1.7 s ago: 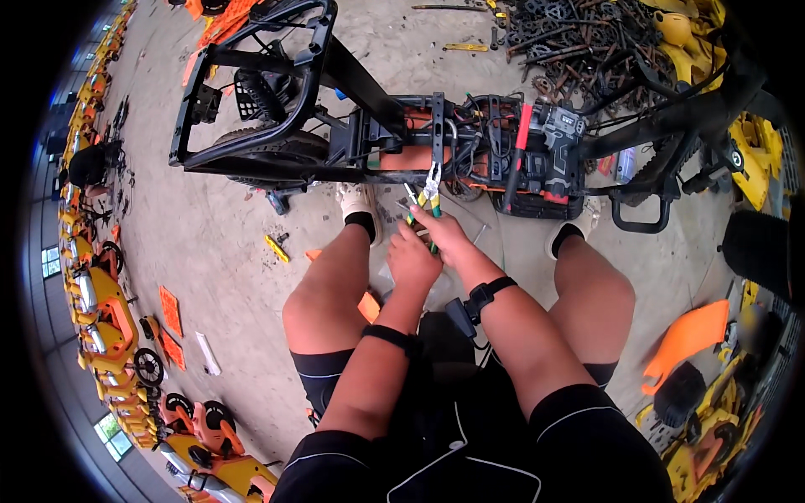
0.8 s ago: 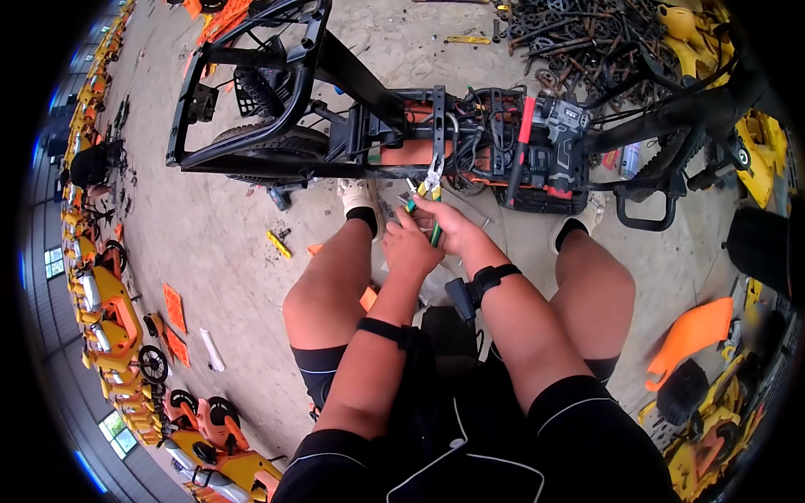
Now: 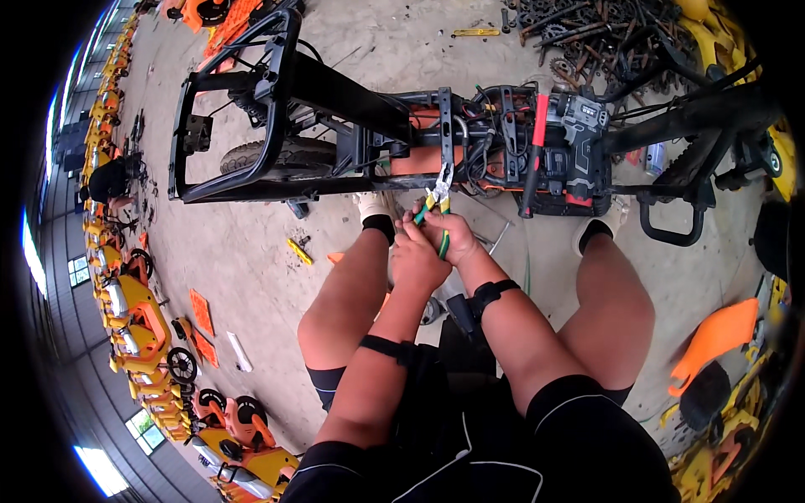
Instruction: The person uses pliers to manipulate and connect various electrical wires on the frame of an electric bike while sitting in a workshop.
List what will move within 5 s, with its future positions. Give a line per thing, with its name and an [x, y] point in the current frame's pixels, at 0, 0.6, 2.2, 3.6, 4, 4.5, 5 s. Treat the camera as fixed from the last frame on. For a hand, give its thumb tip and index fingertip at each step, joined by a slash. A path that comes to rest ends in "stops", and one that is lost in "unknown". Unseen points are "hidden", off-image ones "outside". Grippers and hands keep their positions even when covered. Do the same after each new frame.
green and yellow pliers: [438, 202] [438, 203] [428, 193] [418, 190] stops
left hand: [443, 260]/[402, 221] [444, 254]/[405, 224] [422, 243]/[390, 207] [385, 224]/[368, 187] [385, 227]/[370, 193] [388, 225]/[375, 193] [388, 229]/[376, 201]
right hand: [426, 216]/[417, 210] [425, 220]/[417, 213] [406, 217]/[396, 198] [394, 210]/[387, 186] [392, 211]/[385, 187] [395, 214]/[387, 187] [398, 216]/[388, 186]

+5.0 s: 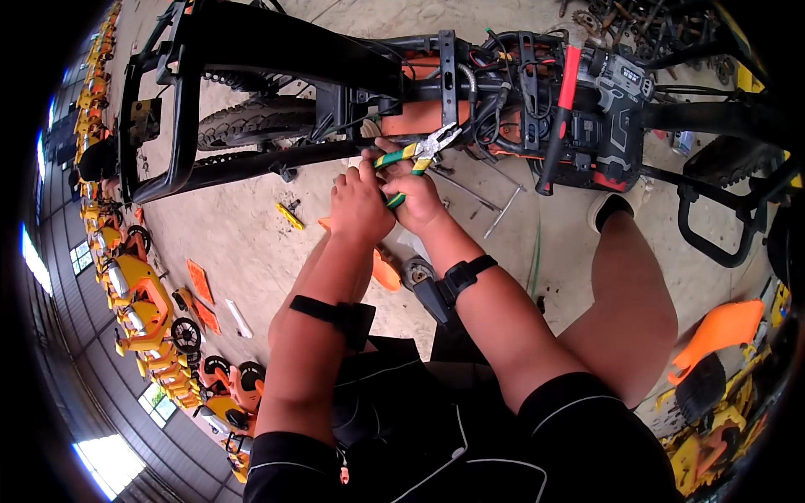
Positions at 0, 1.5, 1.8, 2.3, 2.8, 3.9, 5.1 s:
green and yellow pliers: [416, 157] [464, 167] [428, 178] [460, 174] [498, 151] [476, 144] [542, 133]
left hand: [380, 198]/[365, 166] [496, 235]/[441, 218] [443, 233]/[410, 204] [471, 203]/[473, 206] [517, 197]/[510, 191] [500, 121]/[526, 145] [545, 203]/[542, 210]
right hand: [390, 186]/[379, 149] [466, 208]/[430, 195] [425, 218]/[402, 208] [471, 190]/[465, 184] [528, 156]/[509, 131] [465, 159]/[496, 132] [519, 142]/[561, 151]

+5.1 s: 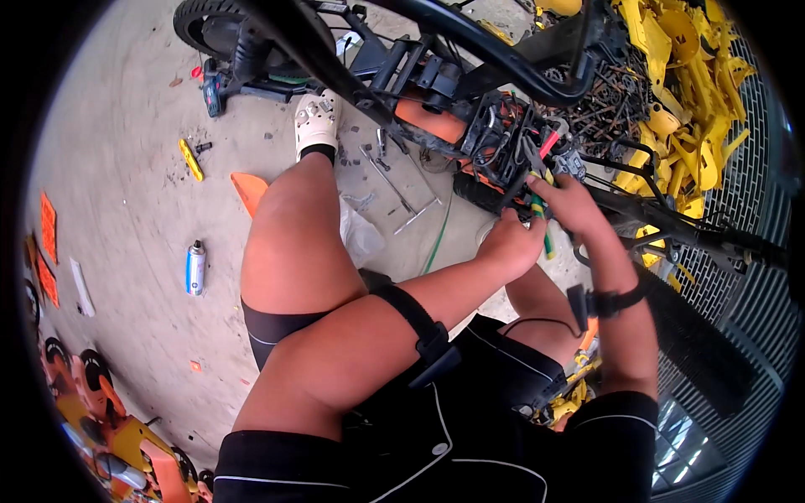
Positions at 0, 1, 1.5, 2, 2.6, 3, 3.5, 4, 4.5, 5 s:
green and yellow pliers: [540, 180] [500, 108] [498, 104] [493, 105] [496, 106] [503, 104] [490, 101] stops
left hand: [537, 220]/[511, 223] [490, 137]/[473, 131] [504, 139]/[482, 126] [504, 142]/[482, 139] [501, 142]/[487, 138] [514, 124]/[509, 116] [539, 110]/[528, 110] [536, 107]/[522, 105] stops
right hand: [529, 180]/[540, 192] [501, 106]/[504, 112] [488, 104]/[503, 105] [479, 113]/[506, 109] [482, 125]/[508, 101] [487, 125]/[504, 103] [478, 131]/[496, 103] [482, 155]/[517, 126] [480, 159]/[517, 132] [487, 157]/[514, 136]

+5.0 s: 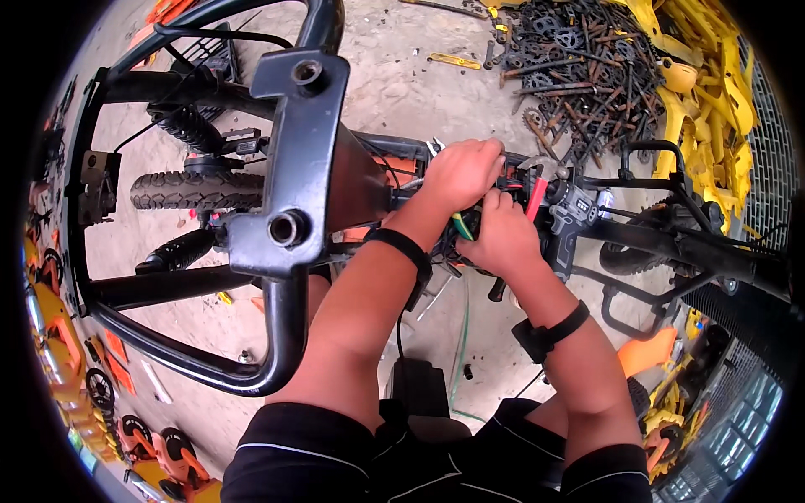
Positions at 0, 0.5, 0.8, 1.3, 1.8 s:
left hand: [501, 160]/[495, 153] [500, 149]/[493, 145] [497, 141]/[489, 140] [494, 131]/[486, 130] [487, 175]/[487, 170]
right hand: [466, 242]/[493, 203] [475, 237]/[499, 199] [488, 233]/[502, 190] [504, 219]/[511, 172] [431, 247]/[472, 214]

